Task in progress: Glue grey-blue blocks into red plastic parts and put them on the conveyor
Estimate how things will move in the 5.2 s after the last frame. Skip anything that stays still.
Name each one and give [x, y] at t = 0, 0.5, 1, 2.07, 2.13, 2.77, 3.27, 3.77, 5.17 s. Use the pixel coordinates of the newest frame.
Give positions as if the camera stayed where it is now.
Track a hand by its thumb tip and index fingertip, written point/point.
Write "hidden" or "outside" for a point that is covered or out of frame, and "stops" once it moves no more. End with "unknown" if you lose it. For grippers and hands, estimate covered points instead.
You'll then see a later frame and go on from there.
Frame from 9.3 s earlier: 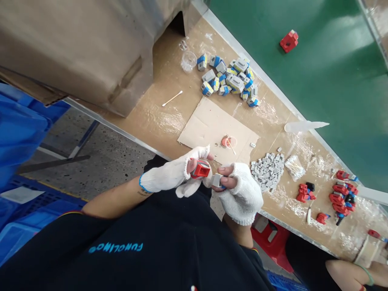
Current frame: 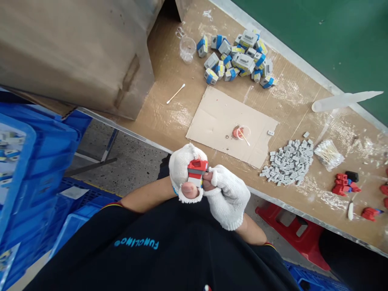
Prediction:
red plastic toy body part: [196, 169] [215, 180] [233, 190] [229, 190] [229, 190] [231, 171] [243, 196] [239, 202] [240, 203]
grey-blue block with yellow marks: [195, 183] [216, 196] [233, 202] [231, 202] [231, 202] [232, 181] [237, 181] [234, 185] [236, 186]
right hand: [203, 178]/[198, 185] [235, 201]/[217, 163] [252, 211]/[227, 176] [260, 184]/[228, 183] [260, 184]/[227, 183] unknown

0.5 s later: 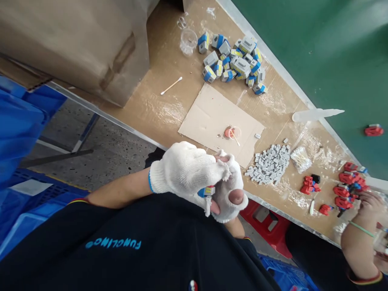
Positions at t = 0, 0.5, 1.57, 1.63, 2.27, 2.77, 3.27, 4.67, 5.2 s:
red plastic toy body part: [206, 176] [222, 187] [219, 187] [219, 187] [222, 168] [231, 192] [227, 197] [228, 199] [234, 201]
grey-blue block with yellow marks: [207, 192] [222, 198] [220, 198] [220, 198] [223, 178] [227, 178] [224, 181] [226, 183] [232, 185]
left hand: [228, 214]/[211, 175] [225, 207]/[216, 176] [224, 216]/[214, 184] [224, 216]/[213, 185] [229, 172]/[213, 176] [232, 193]/[217, 191] [225, 206]/[205, 183] [227, 212]/[204, 184] [234, 210]/[212, 185]
right hand: [226, 196]/[210, 160] [239, 206]/[217, 173] [248, 181]/[218, 179] [248, 181]/[218, 179] unknown

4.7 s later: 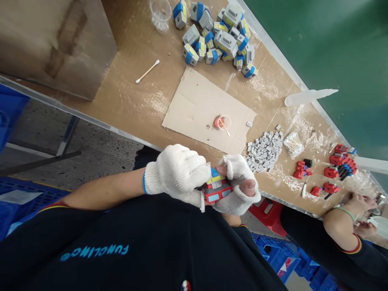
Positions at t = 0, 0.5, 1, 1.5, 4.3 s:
red plastic toy body part: [218, 193] [225, 195] [205, 195] [205, 183] [215, 183]
grey-blue block with yellow marks: [215, 176] [222, 178] [204, 179] [205, 172] [215, 167]
left hand: [218, 206]/[194, 179] [225, 204]/[202, 179] [209, 196]/[188, 183] [207, 189]/[189, 174] [216, 183]/[211, 182]
right hand: [250, 179]/[214, 179] [254, 180]/[224, 176] [228, 174]/[205, 181] [225, 166]/[204, 171] unknown

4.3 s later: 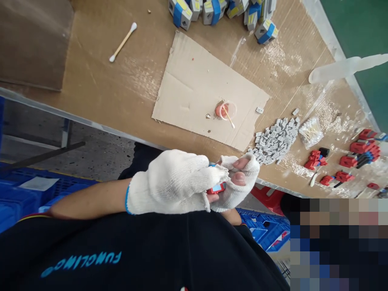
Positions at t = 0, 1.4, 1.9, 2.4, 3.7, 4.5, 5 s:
red plastic toy body part: [216, 188] [223, 194] [209, 189] [183, 191] [167, 166] [168, 170] hidden
grey-blue block with yellow marks: [215, 168] [224, 176] [214, 167] hidden [183, 150] hidden hidden
left hand: [216, 188]/[211, 185] [235, 198]/[228, 181] [226, 170]/[241, 180] unknown

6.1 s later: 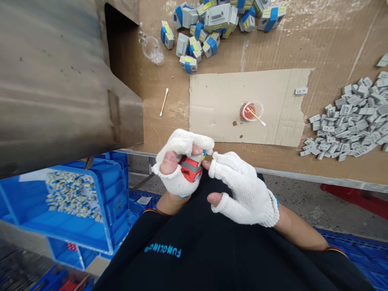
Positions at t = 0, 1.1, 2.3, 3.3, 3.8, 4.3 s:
red plastic toy body part: [190, 169] [195, 174] [208, 169] [226, 198] [229, 177] [209, 177]
grey-blue block with yellow marks: [199, 154] hidden [216, 156] [226, 175] [231, 160] [223, 167]
left hand: [164, 146]/[199, 156] [172, 160]/[206, 162] [168, 142]/[212, 147] unknown
right hand: [205, 198]/[198, 174] [206, 198]/[202, 183] [211, 176]/[216, 150] [226, 200]/[223, 174] [226, 192]/[228, 160] [222, 200]/[215, 165]

